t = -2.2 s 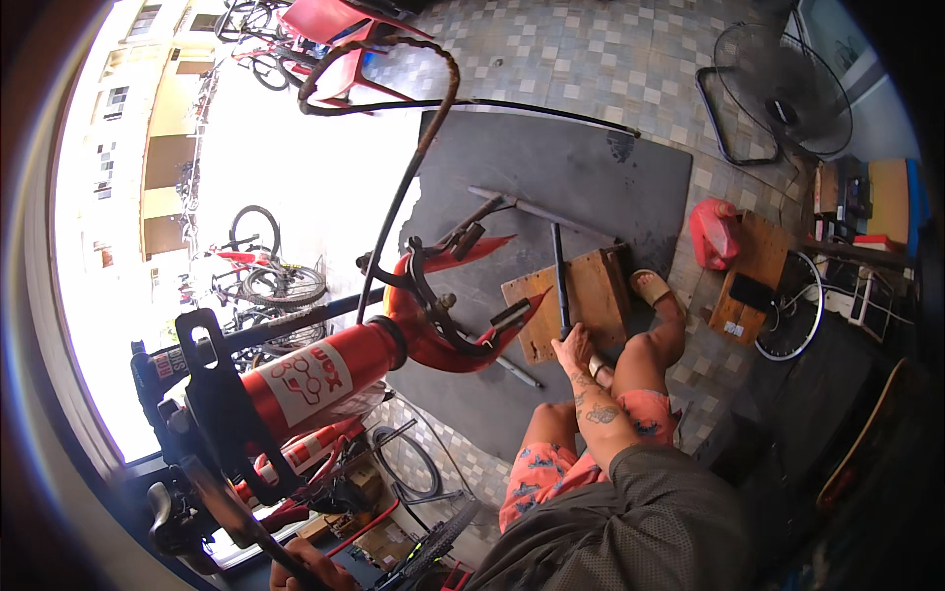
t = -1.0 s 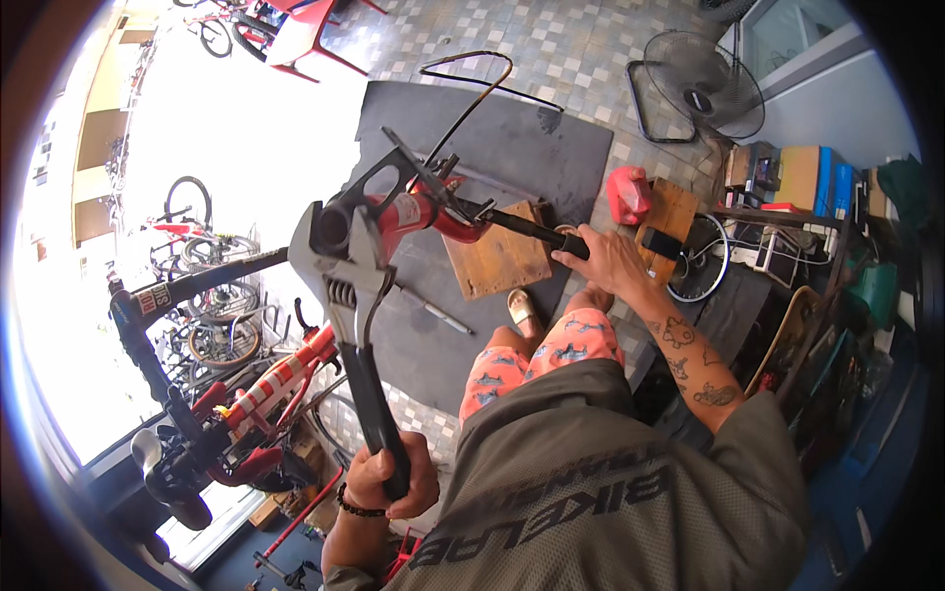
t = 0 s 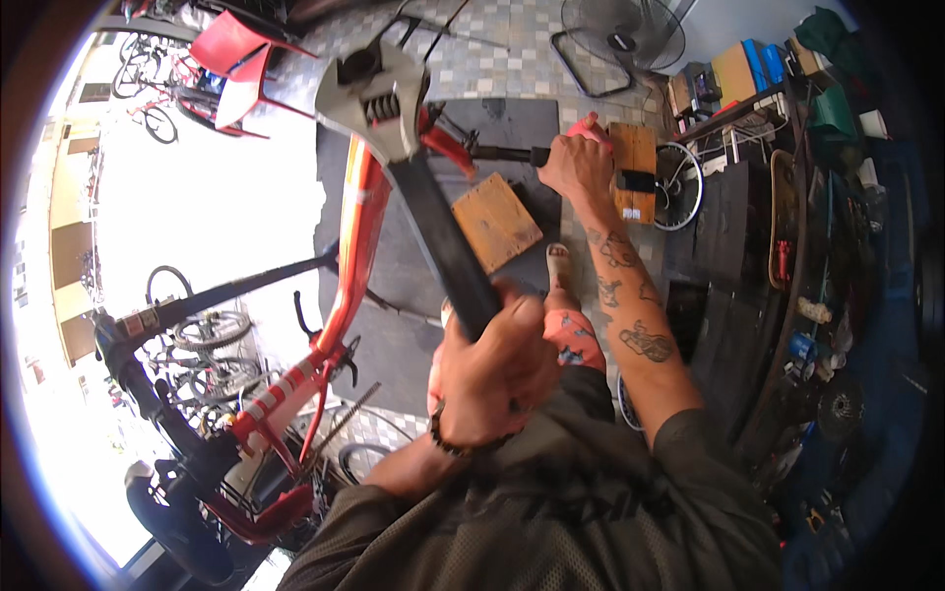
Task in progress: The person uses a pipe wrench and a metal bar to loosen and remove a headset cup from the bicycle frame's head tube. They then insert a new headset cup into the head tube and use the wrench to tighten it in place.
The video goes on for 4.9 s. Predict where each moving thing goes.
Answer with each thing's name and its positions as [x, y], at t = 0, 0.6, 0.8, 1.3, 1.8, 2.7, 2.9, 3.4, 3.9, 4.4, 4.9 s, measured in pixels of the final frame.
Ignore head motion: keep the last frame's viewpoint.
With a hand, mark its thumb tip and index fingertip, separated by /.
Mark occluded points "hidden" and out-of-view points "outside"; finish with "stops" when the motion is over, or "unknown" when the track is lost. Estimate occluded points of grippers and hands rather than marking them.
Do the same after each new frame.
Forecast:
adjustable wrench with black handle: [418, 185] [500, 6] [599, 93] [490, 310] [281, 316] [244, 172] [240, 159] [316, 164] [572, 174] [479, 238] [484, 234]
black metal bar: [509, 154] [618, 304] [660, 291] [625, 249] [521, 157] [515, 127] [511, 123] [512, 161] [526, 222] [489, 223] [442, 233]
black headset locknut: [359, 65] [342, 49] [349, 51] [342, 52] [342, 52] [342, 52] [336, 56] [332, 52] [342, 52] stops
orange-red bicycle fork: [446, 145] [432, 132] [432, 132] [432, 132] [432, 132] [424, 141] [424, 141] [427, 129] stops
left hand: [513, 293]/[514, 316] outside [639, 92]/[688, 126] [493, 350]/[494, 372] [296, 363]/[313, 329] [211, 246]/[237, 258] [200, 221]/[228, 230] [335, 291]/[360, 279] [653, 231]/[650, 225] [488, 270]/[472, 272] [474, 259]/[466, 261]
right hand: [555, 158]/[566, 155] [617, 334]/[627, 339] [647, 361]/[654, 366] [633, 308]/[643, 310] [558, 185]/[578, 159] [563, 145]/[582, 120] [564, 142]/[580, 116] [537, 184]/[560, 168] [567, 269]/[569, 256] [513, 265]/[524, 256] [484, 287]/[486, 263]

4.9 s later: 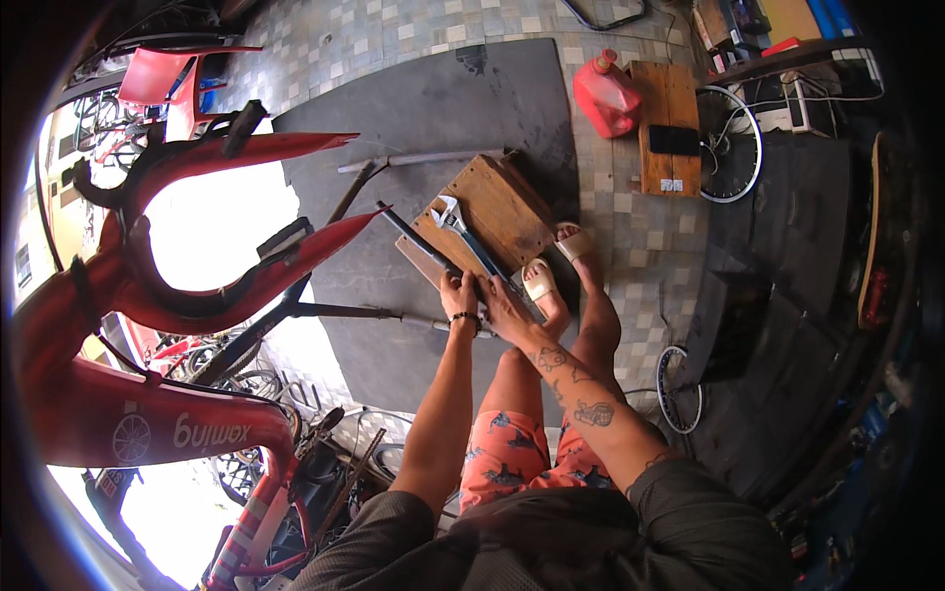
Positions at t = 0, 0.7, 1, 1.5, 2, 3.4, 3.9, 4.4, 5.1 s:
black metal bar: [421, 242] [412, 295] stops
orange-red bicycle fork: [170, 236] [170, 236] [194, 268] [177, 275] [184, 243] [161, 244] [138, 254] stops
left hand: [468, 270]/[460, 271] [388, 315]/[348, 293] [279, 175]/[308, 164] [253, 181]/[298, 157] [282, 150]/[326, 137] [292, 142]/[319, 106] [262, 158]/[295, 113] [279, 149]/[289, 105] [259, 155]/[307, 113]

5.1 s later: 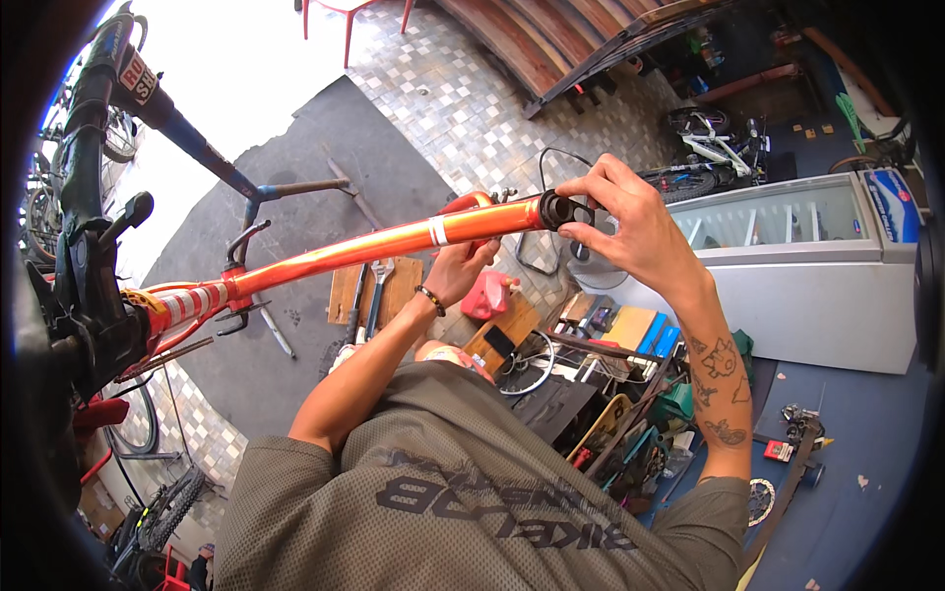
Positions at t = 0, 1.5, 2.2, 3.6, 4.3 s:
black metal bracket with ring: [585, 211] [578, 209] [568, 223] [559, 228] [561, 229]
orange-red bicycle fork: [468, 204] [474, 205] [469, 243] hidden [475, 208]
left hand: [498, 241]/[496, 236] [496, 247]/[495, 239] [494, 249]/[477, 217] [492, 233]/[480, 226] [497, 240]/[480, 207]
right hand: [566, 234]/[567, 193] [576, 242]/[591, 197] [581, 219]/[556, 233] [576, 227]/[547, 215] [577, 227]/[568, 222]

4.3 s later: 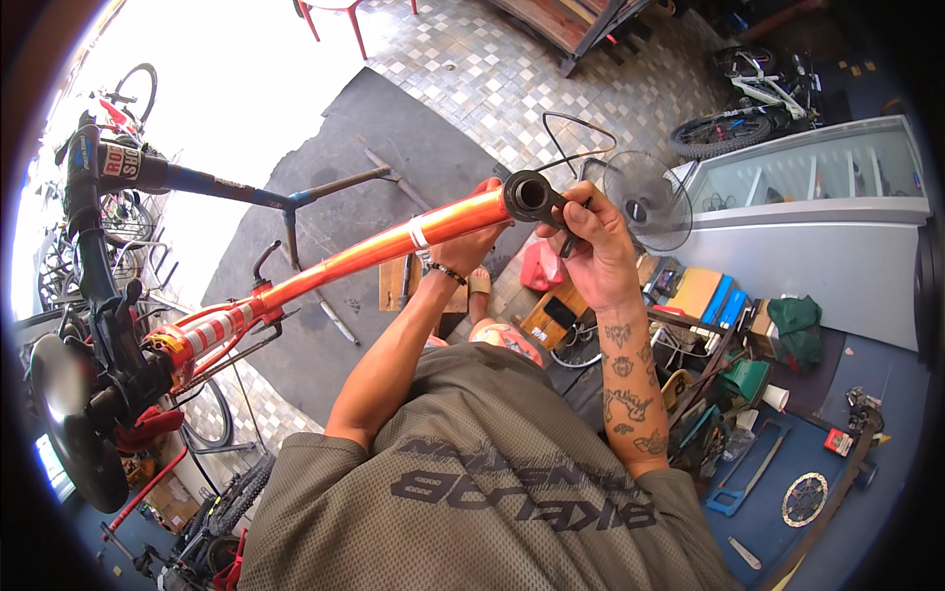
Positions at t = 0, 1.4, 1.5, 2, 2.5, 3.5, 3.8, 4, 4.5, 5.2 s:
black metal bracket with ring: [557, 210] [559, 206] [561, 204] [613, 223] [612, 248] [565, 226] [543, 204] [566, 209] [543, 211] [540, 207]
orange-red bicycle fork: [490, 188] [492, 187] [492, 185] [483, 188] [489, 234] [489, 234] hidden hidden hidden hidden
left hand: [515, 220]/[495, 186] [515, 219]/[500, 188] [515, 219]/[499, 187] [505, 235]/[480, 215] [485, 225]/[518, 149] [499, 215]/[504, 164] [507, 216]/[516, 173] [508, 216]/[518, 172] [508, 221]/[516, 169] [507, 222]/[509, 174]
right hand: [575, 207]/[565, 200] [578, 203]/[573, 194] [593, 201]/[587, 192] [624, 235]/[611, 217] [622, 260]/[614, 248] [581, 230]/[570, 225] [560, 206]/[553, 203] [577, 210]/[570, 207] [560, 211]/[549, 207] [554, 196]/[552, 195]

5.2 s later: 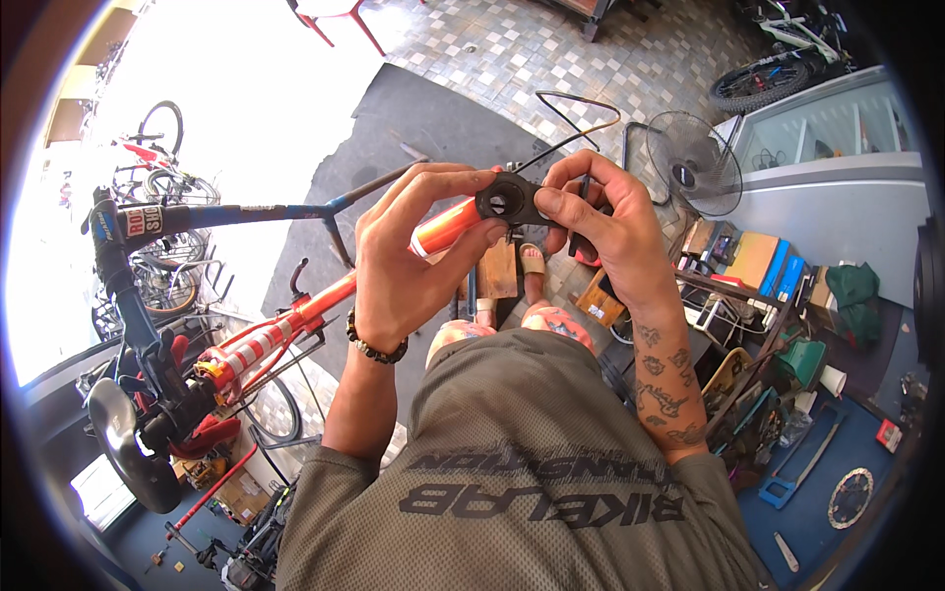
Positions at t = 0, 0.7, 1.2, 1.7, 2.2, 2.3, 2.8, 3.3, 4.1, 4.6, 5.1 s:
black headset locknut: hidden hidden hidden [625, 184] [529, 188] [530, 187] [616, 146] [606, 149] [580, 160] [541, 185] [521, 195]
black metal bracket with ring: [534, 204] [529, 203] [568, 181] [521, 193] [521, 193] [521, 193] [521, 193] [521, 193] [522, 179] [516, 182] [526, 184]
orange-red bicycle fork: hidden hidden [473, 189] [468, 189] [470, 187] [469, 187] [465, 187] [461, 188] [443, 195] stops
left hand: [496, 227]/[486, 177] [484, 226]/[483, 182] [492, 228]/[497, 214] [502, 210]/[518, 202] [504, 201]/[526, 200] [503, 201]/[526, 200] [505, 198]/[527, 205] [494, 206]/[516, 210] [534, 226]/[493, 182] [533, 224]/[502, 190] [538, 223]/[492, 177]
right hand: [541, 193]/[546, 189] [538, 194]/[553, 198] [567, 166]/[568, 126] [597, 144]/[587, 120] [560, 208]/[509, 168] [562, 207]/[511, 167] [595, 182]/[571, 112] [597, 187]/[581, 142] [607, 185]/[560, 137] [579, 211]/[520, 165] [561, 209]/[508, 182]

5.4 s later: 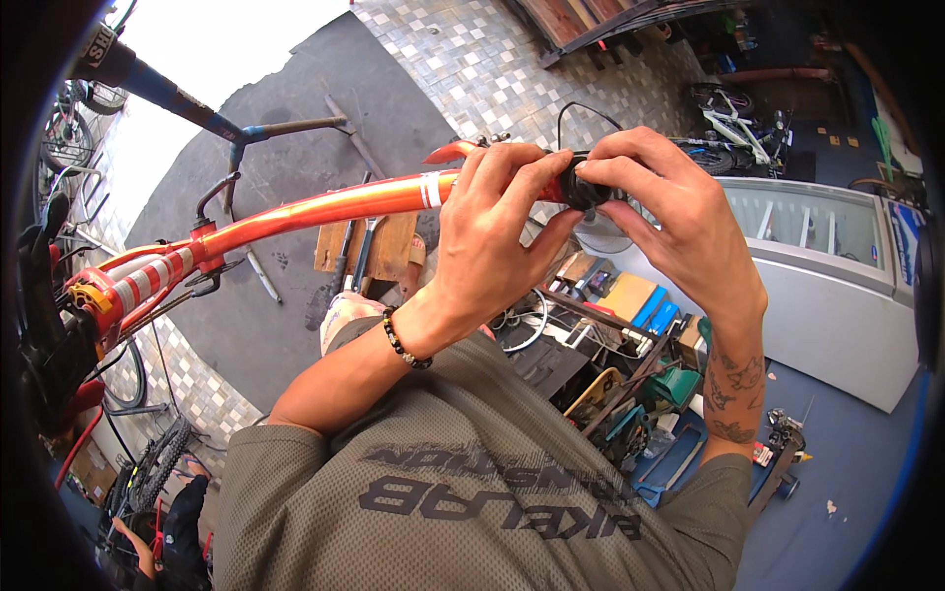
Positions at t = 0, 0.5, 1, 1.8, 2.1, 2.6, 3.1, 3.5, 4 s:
black metal bracket with ring: [613, 181] [619, 186] [619, 188] [613, 159] [620, 185] [617, 189] [617, 187] [614, 169] [610, 147]
right hand: [614, 207]/[594, 171] [609, 209]/[596, 166] [589, 210]/[614, 167] [602, 198]/[620, 172] [600, 200]/[620, 170] [585, 203]/[616, 170] [587, 197]/[618, 174] [579, 202]/[620, 181] [569, 214]/[621, 185]

